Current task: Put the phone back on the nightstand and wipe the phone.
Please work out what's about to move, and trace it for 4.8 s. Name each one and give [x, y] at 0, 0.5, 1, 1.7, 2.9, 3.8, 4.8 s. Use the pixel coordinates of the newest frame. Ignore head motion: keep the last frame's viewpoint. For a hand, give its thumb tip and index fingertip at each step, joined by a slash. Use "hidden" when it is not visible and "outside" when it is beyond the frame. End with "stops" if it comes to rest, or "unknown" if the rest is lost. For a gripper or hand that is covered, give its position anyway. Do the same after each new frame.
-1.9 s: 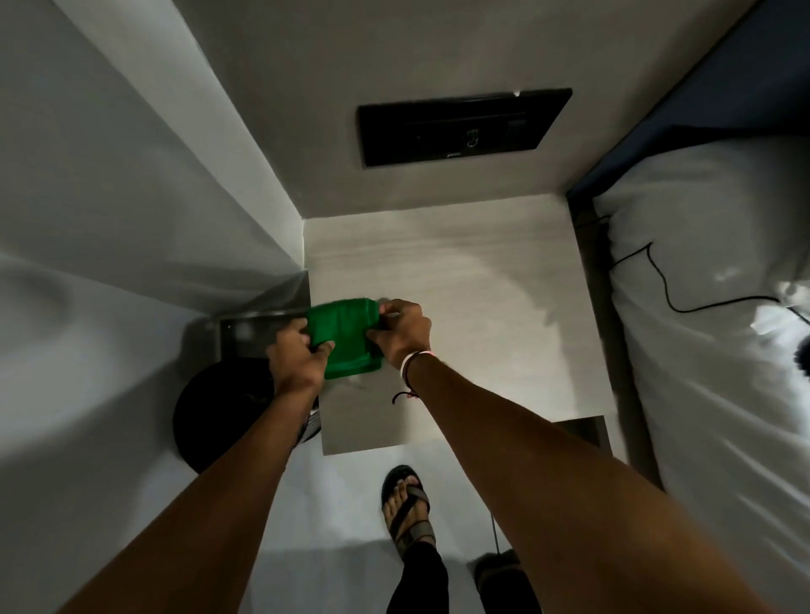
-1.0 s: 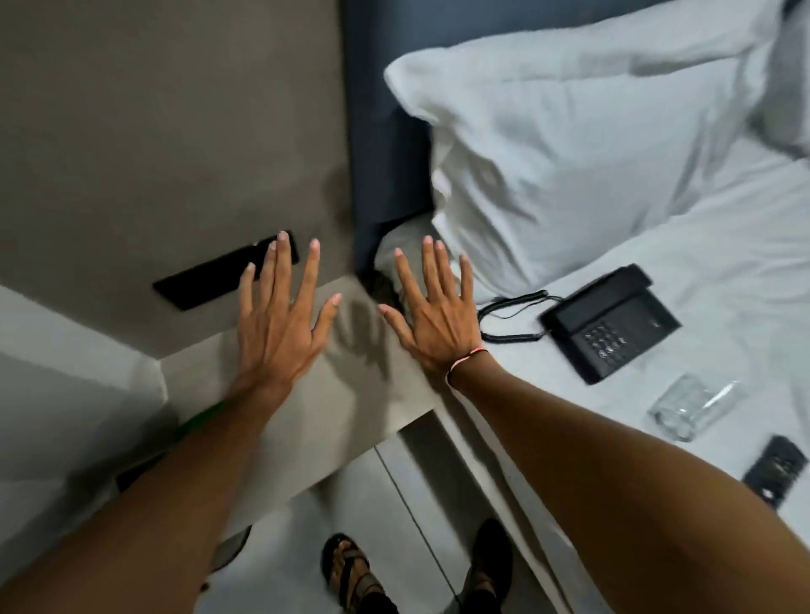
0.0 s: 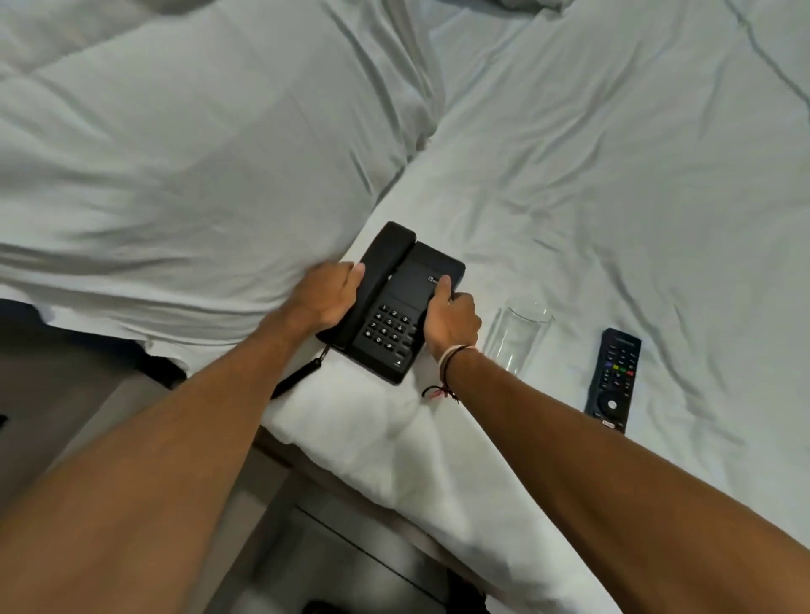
green folded rag: outside outside outside outside outside outside [158, 456]
black corded telephone: [392, 303] [381, 317] [196, 454] [145, 493] [177, 468] [147, 483] [147, 483]
left hand: [355, 266]/[347, 295] [337, 274]/[352, 313] [91, 437]/[152, 468] [71, 510]/[83, 557] [41, 559]/[67, 555] outside [19, 601]/outside
right hand: [450, 277]/[447, 301] [434, 266]/[415, 305] [231, 358]/[231, 404] [143, 432]/[156, 443] [173, 428]/[187, 424] [125, 447]/[140, 420] [156, 443]/[158, 427]

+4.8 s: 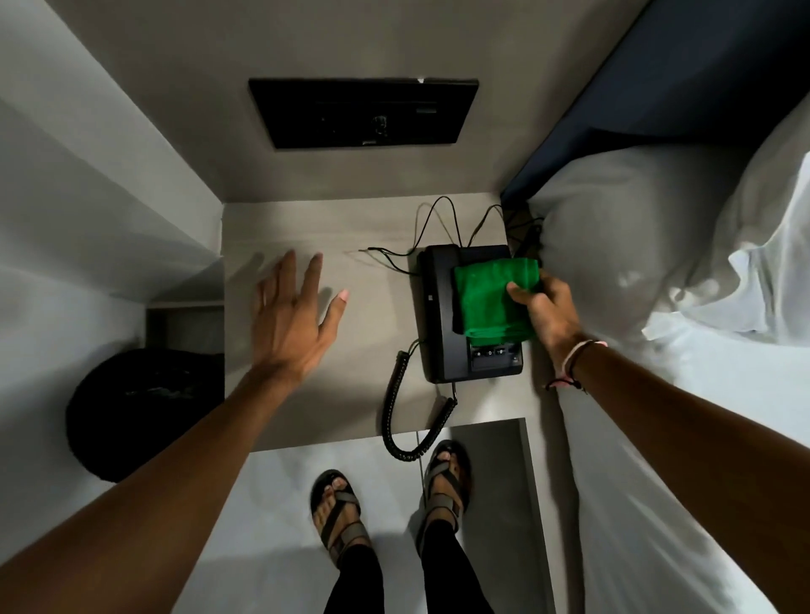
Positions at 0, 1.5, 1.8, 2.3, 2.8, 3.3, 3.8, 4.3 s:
green folded rag: [496, 300] [490, 310] [494, 357] [495, 378] [469, 285] [447, 264] [456, 308] [459, 368]
left hand: [339, 293]/[312, 259] [399, 315]/[382, 274] [400, 315]/[382, 273] [399, 315]/[381, 274] [395, 310]/[378, 272] [387, 314]/[378, 273] stops
right hand: [508, 289]/[509, 274] [483, 307]/[498, 283] [484, 364]/[499, 335] [503, 379]/[501, 343] [469, 260]/[461, 250] [419, 264]/[437, 223] [428, 319]/[444, 272] [433, 379]/[451, 337]

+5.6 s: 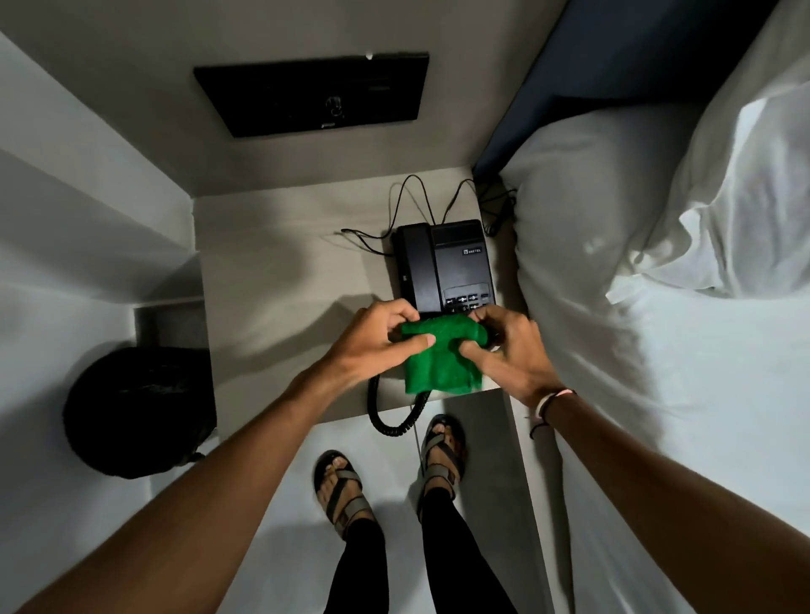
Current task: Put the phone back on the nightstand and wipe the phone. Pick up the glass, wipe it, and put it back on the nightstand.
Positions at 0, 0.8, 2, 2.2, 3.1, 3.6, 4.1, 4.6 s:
green folded rag: [444, 353] [626, 295] outside outside outside [51, 97] outside [238, 179]
clear drinking glass: hidden outside outside outside [317, 100] outside outside outside
left hand: [435, 339]/[424, 330] [641, 266]/[663, 232] outside outside outside unknown
right hand: [460, 344]/[463, 331] outside outside outside [389, 98]/[357, 110] outside/[321, 45] [397, 40]/[358, 31] outside/[338, 60]

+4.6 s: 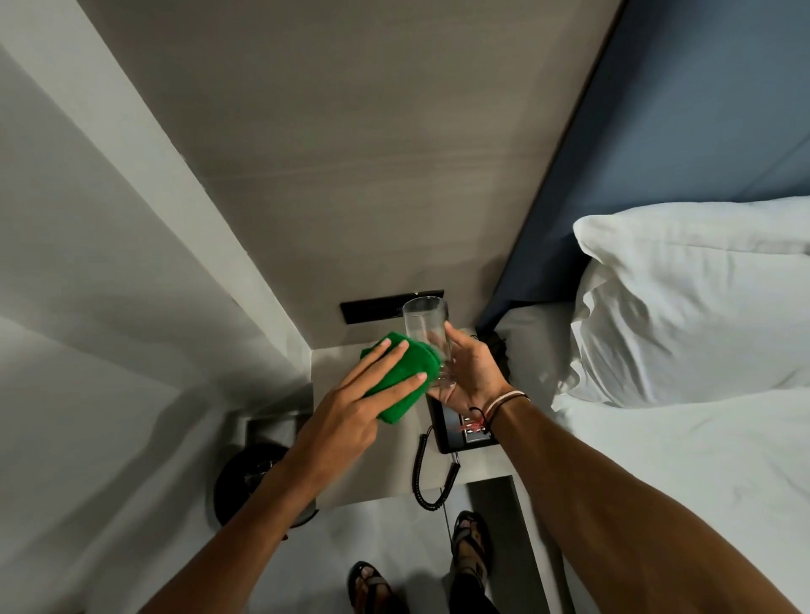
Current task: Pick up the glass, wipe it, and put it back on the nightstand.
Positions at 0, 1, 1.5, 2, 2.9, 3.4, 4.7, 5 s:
green folded rag: [402, 375] [391, 383] [373, 343] [386, 391] [370, 385] [316, 393] [329, 444] [330, 445]
clear drinking glass: [428, 339] [414, 339] [410, 354] [404, 353] [394, 344] [397, 357] [314, 352] [312, 354]
left hand: [366, 402]/[416, 366] [357, 413]/[404, 372] [354, 383]/[391, 328] [359, 428]/[400, 382] [354, 422]/[385, 370] [305, 419]/[302, 371] [326, 450]/[314, 437] [326, 451]/[315, 438]
right hand: [437, 327]/[416, 336] [421, 331]/[409, 336] [418, 341]/[403, 341] [408, 351]/[393, 355] [398, 335]/[392, 346] [399, 349]/[397, 355] [313, 361]/[313, 335] [313, 365]/[311, 337]

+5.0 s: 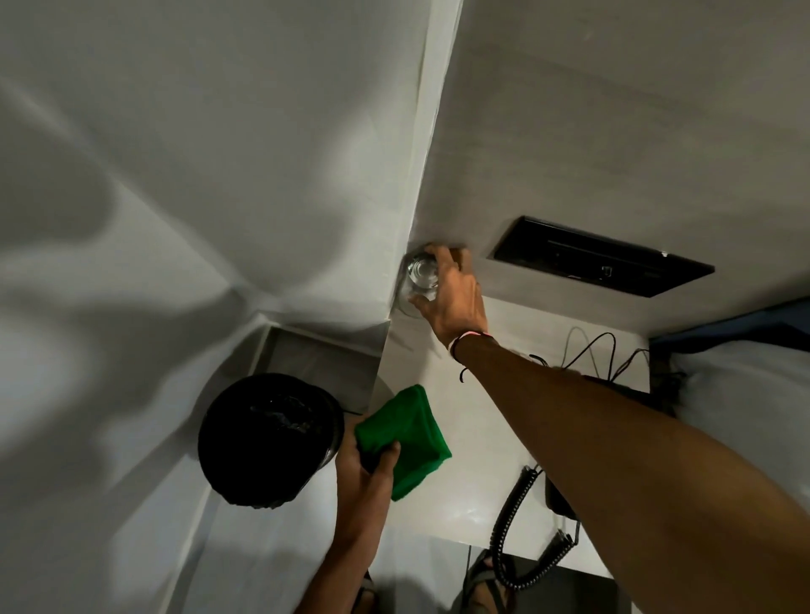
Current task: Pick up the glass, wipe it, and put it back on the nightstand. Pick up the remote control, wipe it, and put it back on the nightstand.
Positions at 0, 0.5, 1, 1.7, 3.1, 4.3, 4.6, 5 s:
green folded rag: [404, 441] [409, 426] [799, 424] hidden hidden [783, 360] [804, 473] outside
left hand: [393, 447]/[383, 418] [402, 437]/[393, 394] [672, 479]/outside unknown
right hand: [414, 302]/[428, 256] [462, 303]/[484, 265] outside outside unknown

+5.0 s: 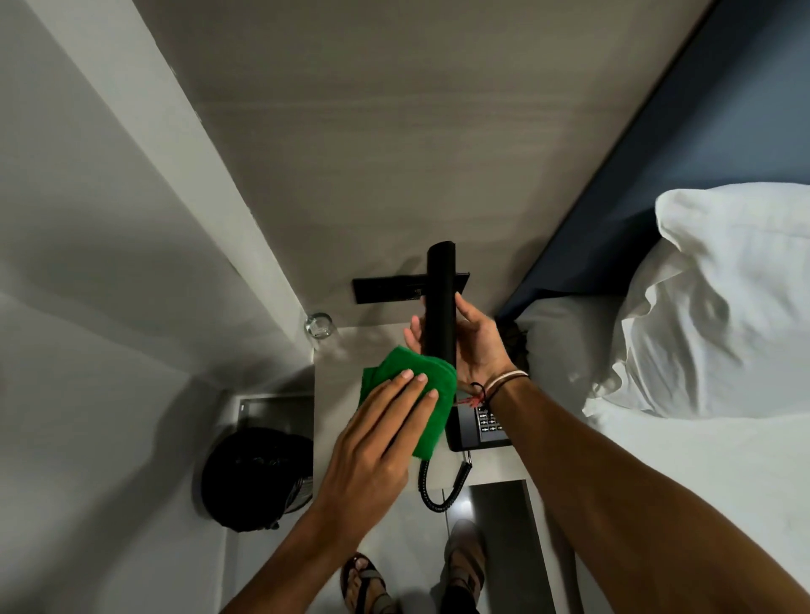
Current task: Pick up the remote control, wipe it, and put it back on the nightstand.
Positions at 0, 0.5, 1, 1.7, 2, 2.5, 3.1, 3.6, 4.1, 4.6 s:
green folded rag: [409, 399] [382, 316] [399, 336] [404, 405] [399, 447] [313, 401] [316, 405] [310, 424] [318, 427] [325, 415]
black remote control: [439, 322] [439, 361] [425, 394] [423, 358] [433, 353] [427, 382] [403, 391] [381, 408] stops
left hand: [396, 426]/[425, 390] [363, 344]/[392, 299] [392, 381]/[415, 327] [394, 443]/[421, 397] [391, 464]/[413, 438] [305, 425]/[303, 386] [310, 410]/[302, 392] [305, 429]/[291, 415] [314, 430]/[303, 415] [323, 416]/[317, 397]
right hand: [449, 295]/[421, 304] [444, 335]/[414, 346] [428, 360]/[403, 358] [436, 348]/[408, 349] [447, 343]/[416, 341] [411, 401]/[425, 366] [408, 398]/[387, 392] [388, 407]/[379, 419] [390, 408]/[362, 396] [337, 400]/[341, 395]

